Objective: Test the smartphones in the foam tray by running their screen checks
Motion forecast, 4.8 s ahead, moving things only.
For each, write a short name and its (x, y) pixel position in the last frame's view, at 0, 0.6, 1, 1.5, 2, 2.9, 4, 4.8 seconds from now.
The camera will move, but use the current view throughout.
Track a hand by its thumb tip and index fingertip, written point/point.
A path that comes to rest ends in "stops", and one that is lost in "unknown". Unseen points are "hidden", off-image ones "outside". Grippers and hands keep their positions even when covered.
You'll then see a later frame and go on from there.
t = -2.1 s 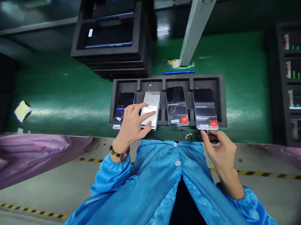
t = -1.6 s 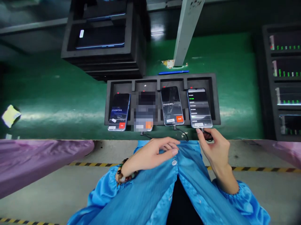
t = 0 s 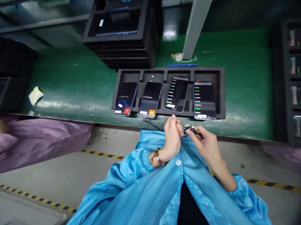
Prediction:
black foam tray with four smartphones: (169, 92) (169, 92) (169, 92) (169, 92) (169, 92) (169, 92) (169, 92) (174, 101)
short black adapter cable: (182, 127) (215, 38) (204, 53) (204, 53) (204, 53) (204, 53) (169, 56) (162, 60)
short black adapter cable: (195, 132) (230, 140) (191, 128) (135, 135) (126, 121) stops
left hand: (178, 112)/(180, 124) (188, 27)/(202, 33) (168, 43)/(172, 42) (119, 77)/(123, 79) (120, 73)/(132, 81) (121, 74)/(131, 84) (113, 71)/(128, 80) unknown
right hand: (189, 132)/(189, 133) (245, 135)/(231, 134) (190, 133)/(183, 128) (133, 140)/(139, 143) (123, 124)/(130, 126) (122, 124)/(130, 125) (175, 63)/(183, 64) (237, 91)/(230, 83)

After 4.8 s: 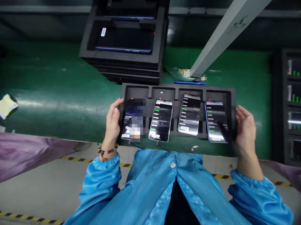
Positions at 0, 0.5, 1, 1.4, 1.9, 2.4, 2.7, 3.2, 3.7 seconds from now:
short black adapter cable: (135, 146) (135, 146) (135, 146) (135, 146) (142, 150) (143, 148) (143, 148) (141, 146) (141, 146)
short black adapter cable: (162, 148) (169, 145) (167, 146) (178, 164) (210, 85) (216, 82) (216, 82) (216, 82) hidden
right hand: (246, 117)/(237, 105) (162, 151)/(168, 144) (164, 141)/(170, 149) (171, 164)/(174, 166) (213, 90)/(210, 91) (151, 113)/(146, 106) (148, 111)/(142, 105) (147, 103)/(137, 100) (178, 103)/(168, 93)

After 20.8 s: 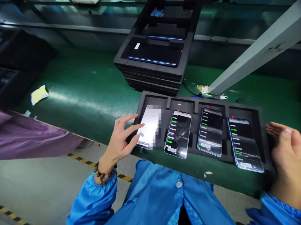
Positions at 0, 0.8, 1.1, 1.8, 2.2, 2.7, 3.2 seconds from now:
left hand: (137, 134)/(143, 126) (136, 149)/(146, 144) (140, 143)/(150, 133) (131, 140)/(129, 148) (144, 149)/(149, 151) (145, 147)/(145, 152) (142, 148)/(140, 154)

